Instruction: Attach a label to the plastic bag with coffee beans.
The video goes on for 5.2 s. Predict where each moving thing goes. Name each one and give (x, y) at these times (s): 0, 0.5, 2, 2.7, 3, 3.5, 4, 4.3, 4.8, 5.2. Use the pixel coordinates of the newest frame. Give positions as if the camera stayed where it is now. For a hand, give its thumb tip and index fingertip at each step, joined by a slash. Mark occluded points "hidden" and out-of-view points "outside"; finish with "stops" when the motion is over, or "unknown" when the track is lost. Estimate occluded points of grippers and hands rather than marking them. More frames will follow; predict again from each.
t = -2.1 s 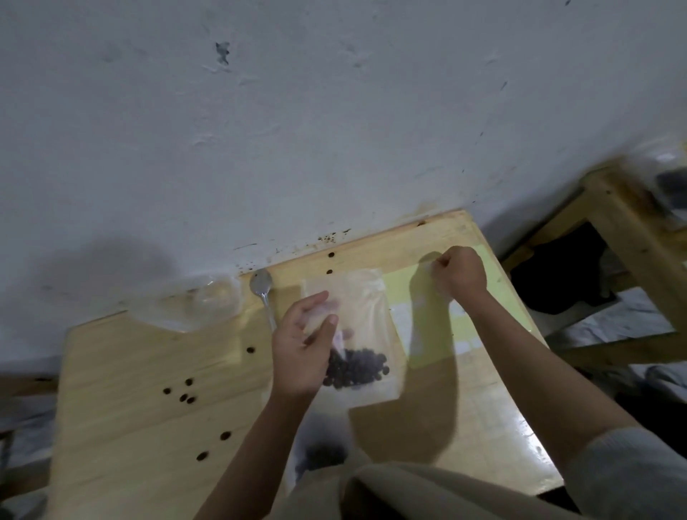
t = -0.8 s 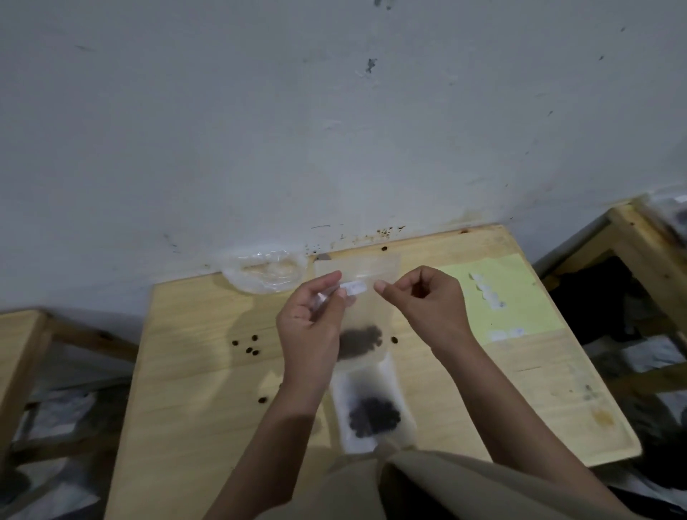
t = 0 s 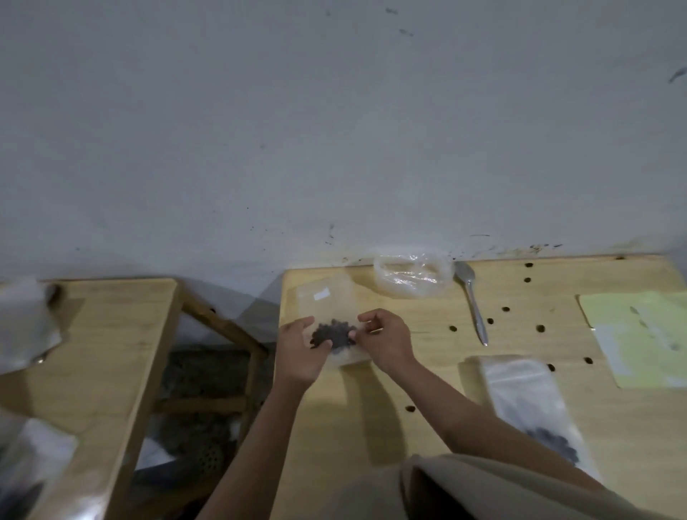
clear zip bag of coffee beans: (331, 319) (321, 310) (318, 309) (318, 309) (318, 309) (318, 309) (318, 309) hidden hidden hidden
clear zip bag of coffee beans: (537, 418) (537, 418) (605, 345) (601, 341) (624, 351) (565, 377) (407, 360) (334, 320) (321, 305) (320, 309)
small white sticker label: hidden hidden hidden (642, 302) (610, 317) (557, 343) (387, 317) (329, 289) (319, 284) (318, 284)
left hand: (329, 338)/(312, 316) (328, 330)/(310, 312) (585, 336)/(595, 308) (584, 327)/(593, 297) (608, 329)/(620, 299) (565, 347)/(584, 339) (385, 332)/(386, 308) (319, 338)/(303, 308) (315, 325)/(302, 305) (395, 358)/(386, 334)
right hand: (351, 333)/(359, 322) (345, 343)/(356, 315) (672, 317)/(669, 315) (655, 297)/(660, 309) (629, 315)/(650, 324) (577, 341)/(602, 351) (418, 360)/(434, 352) (351, 337)/(355, 324) (334, 318)/(343, 303) (435, 353)/(438, 342)

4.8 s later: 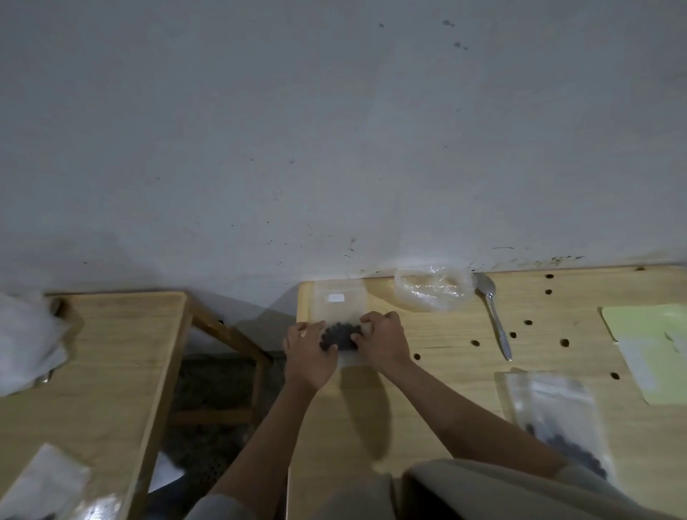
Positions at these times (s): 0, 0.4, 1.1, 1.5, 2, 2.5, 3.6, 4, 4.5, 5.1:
clear zip bag of coffee beans: (560, 431) (560, 431) (569, 422) (598, 372) (611, 356) (619, 368) (584, 422) (438, 391) (340, 321) (339, 320)
small white sticker label: hidden hidden hidden hidden hidden (663, 326) (566, 369) (417, 333) (335, 292) (335, 293)
left hand: (334, 341)/(320, 319) (422, 378)/(412, 352) (563, 424)/(563, 405) (594, 380)/(595, 343) (613, 355)/(622, 319) (628, 368)/(637, 327) (621, 400)/(616, 381) (435, 366)/(421, 347) (331, 351)/(317, 333) (350, 355)/(329, 329)
right hand: (353, 333)/(362, 317) (464, 373)/(466, 360) (610, 435)/(615, 418) outside outside/(676, 343) outside (646, 391)/(669, 399) (481, 414)/(492, 394) (352, 332)/(360, 317) (382, 335)/(386, 319)

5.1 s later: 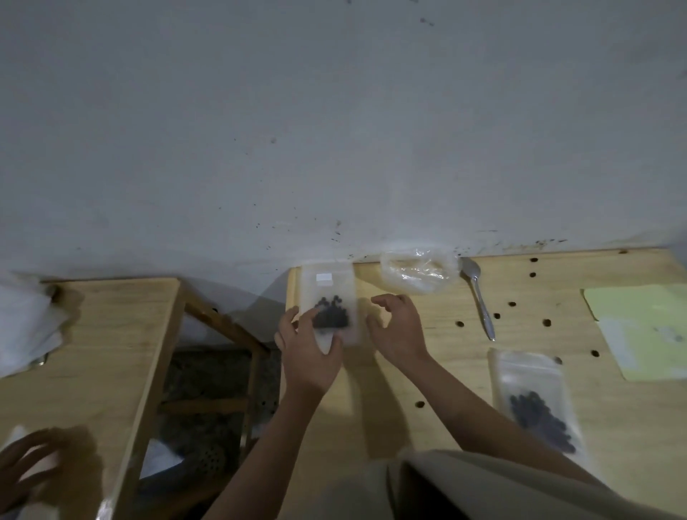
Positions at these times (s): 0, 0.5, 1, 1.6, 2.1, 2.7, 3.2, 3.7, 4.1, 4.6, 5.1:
clear zip bag of coffee beans: (537, 410) (537, 410) (553, 389) (603, 365) (620, 357) (624, 360) (509, 375) (368, 335) (328, 304) stops
small white sticker label: hidden hidden hidden hidden (661, 311) (588, 333) (483, 332) (357, 302) (325, 282) stops
left hand: (337, 335)/(316, 310) (517, 419)/(493, 388) (549, 395)/(546, 375) (582, 362)/(591, 332) (606, 350)/(616, 307) (642, 350)/(638, 333) (505, 353)/(500, 323) (357, 357)/(343, 330) (315, 316)/(300, 299) (322, 314)/(303, 298) (501, 401)/(480, 371)
right hand: (368, 315)/(373, 301) (567, 407)/(576, 396) (585, 396)/(586, 384) outside/(682, 335) outside (640, 335)/(657, 341) (541, 393)/(557, 371) (387, 349)/(398, 323) (339, 315)/(351, 289) (355, 321)/(363, 301) (560, 420)/(574, 401)

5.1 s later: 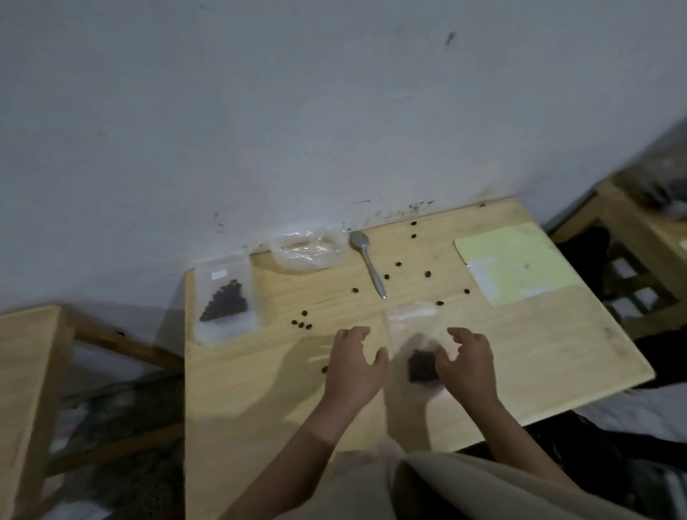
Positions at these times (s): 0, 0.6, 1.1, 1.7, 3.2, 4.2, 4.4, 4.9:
clear zip bag of coffee beans: (419, 350) (436, 335) (472, 288) (478, 274) (469, 285) (231, 298) stops
small white sticker label: hidden hidden (526, 270) (486, 254) (451, 251) (232, 271) (227, 274) (228, 269)
left hand: (382, 344)/(367, 324) (423, 343)/(407, 316) (454, 298)/(441, 269) (462, 290)/(463, 251) (449, 301)/(459, 247) (216, 331)/(205, 317) (209, 323)/(202, 313) (227, 340)/(208, 326)
right hand: (438, 350)/(449, 332) (461, 344)/(463, 325) (535, 274)/(535, 271) (500, 249)/(506, 255) (487, 271)/(489, 262) (244, 314)/(261, 288) (234, 307)/(253, 283) (270, 314)/(278, 295)

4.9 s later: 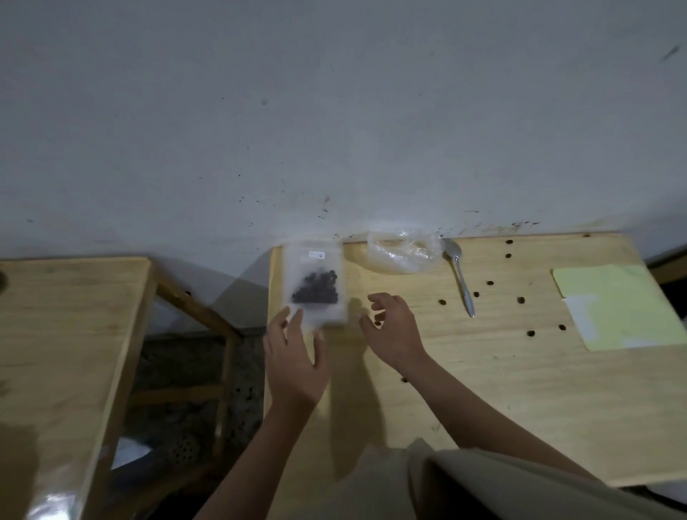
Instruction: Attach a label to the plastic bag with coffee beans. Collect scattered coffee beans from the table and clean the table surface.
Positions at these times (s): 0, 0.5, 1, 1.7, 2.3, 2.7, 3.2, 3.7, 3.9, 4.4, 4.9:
dark coffee bean: (405, 380) (405, 380) (405, 380) (405, 380) (405, 380) (428, 367) hidden hidden hidden hidden hidden
dark coffee bean: (388, 335) (388, 335) (388, 335) (388, 335) (388, 335) (388, 335) (388, 335) (388, 335) (388, 335) (388, 335) (383, 357)
left hand: (320, 332)/(300, 312) (378, 419)/(352, 377) (379, 421)/(352, 377) (379, 420)/(351, 376) (379, 421)/(351, 377) (380, 421)/(353, 377) (386, 374)/(359, 346) stops
right hand: (362, 313)/(369, 293) (449, 431)/(455, 412) (383, 490)/(389, 472) (412, 387)/(407, 369) (445, 377)/(436, 378) (430, 370)/(431, 367) (397, 330)/(405, 343) (397, 332)/(398, 333) (404, 329)/(406, 334) (411, 341)/(401, 347) (385, 354)/(384, 354)

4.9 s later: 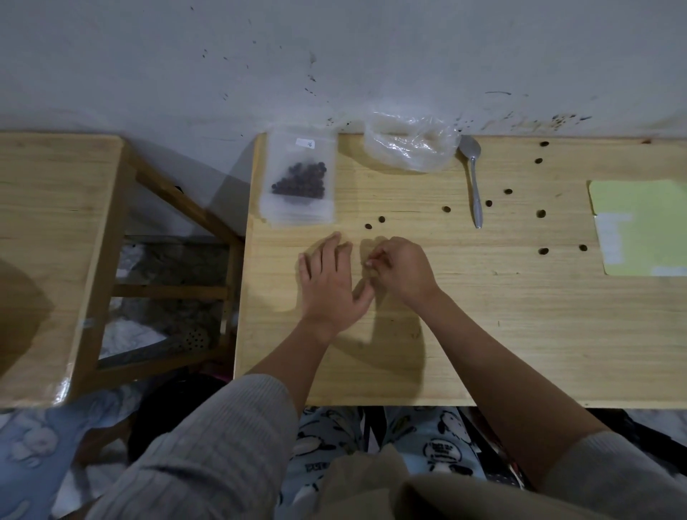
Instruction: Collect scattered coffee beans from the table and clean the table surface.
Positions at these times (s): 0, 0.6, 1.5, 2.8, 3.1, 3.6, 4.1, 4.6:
left hand: (368, 282)/(346, 249) (369, 281)/(346, 249) (369, 282)/(346, 250) (436, 260)/(407, 234) (439, 260)/(408, 235) (442, 259)/(409, 233) (440, 260)/(408, 236) (484, 257)/(444, 234)
right hand: (372, 260)/(371, 259) (369, 218)/(374, 231) (399, 207)/(397, 230) (451, 205)/(454, 216) (450, 207)/(448, 210) (433, 204)/(431, 202) (465, 204)/(466, 212) (501, 203)/(499, 207)

